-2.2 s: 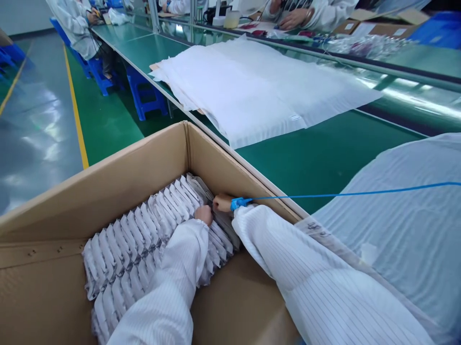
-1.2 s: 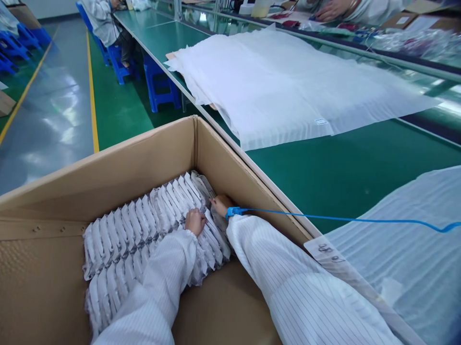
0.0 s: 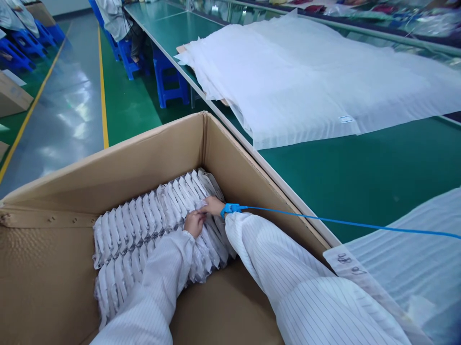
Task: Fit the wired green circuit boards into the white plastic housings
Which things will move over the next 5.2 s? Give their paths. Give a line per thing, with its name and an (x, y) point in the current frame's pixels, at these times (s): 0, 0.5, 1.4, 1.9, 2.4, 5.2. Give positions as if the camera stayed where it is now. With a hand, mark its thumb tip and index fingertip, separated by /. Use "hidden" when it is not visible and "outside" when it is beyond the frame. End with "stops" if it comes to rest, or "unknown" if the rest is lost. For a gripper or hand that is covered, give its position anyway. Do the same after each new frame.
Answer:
bunch of clear plastic bags: (207, 221) (205, 224) (202, 228) (195, 231) (196, 233) (189, 239)
left hand: (206, 218)/(204, 216) (198, 227)/(195, 225) (193, 232)/(190, 230) (189, 221)/(187, 222) (185, 237)/(183, 234) (180, 232)/(178, 233)

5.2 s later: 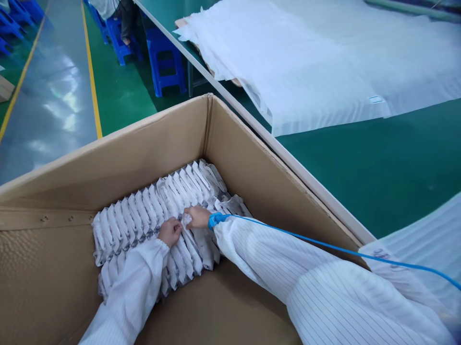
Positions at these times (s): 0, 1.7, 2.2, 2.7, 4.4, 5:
bunch of clear plastic bags: (194, 233) (185, 242) (186, 237) (178, 242) (177, 241) (171, 248)
left hand: (185, 226)/(182, 227) (171, 228)/(170, 228) (168, 235)/(167, 230) (170, 229)/(167, 228) (163, 240)/(161, 237) (157, 236)/(156, 237)
right hand: (183, 221)/(184, 219) (177, 233)/(179, 231) (179, 229)/(181, 228) (173, 230)/(174, 225) (168, 225)/(171, 225) (163, 238)/(165, 240)

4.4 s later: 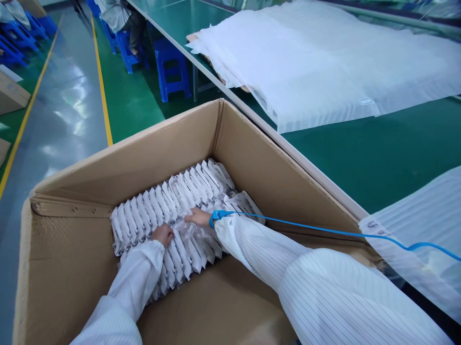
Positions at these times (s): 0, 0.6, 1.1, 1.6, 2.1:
left hand: (176, 234)/(174, 232) (171, 230)/(169, 231) (168, 241)/(165, 241) (170, 237)/(168, 238) (181, 230)/(180, 232)
right hand: (183, 218)/(185, 219) (178, 230)/(181, 232) (182, 223)/(184, 222) (181, 222)/(183, 222) (176, 228)/(179, 231)

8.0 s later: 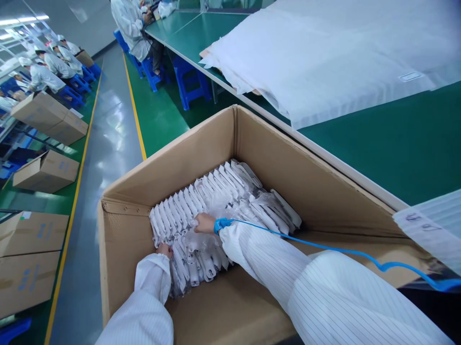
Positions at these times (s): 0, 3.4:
clear plastic bag: (170, 263) (161, 223)
left hand: (176, 249)/(174, 246) (165, 202)/(164, 205)

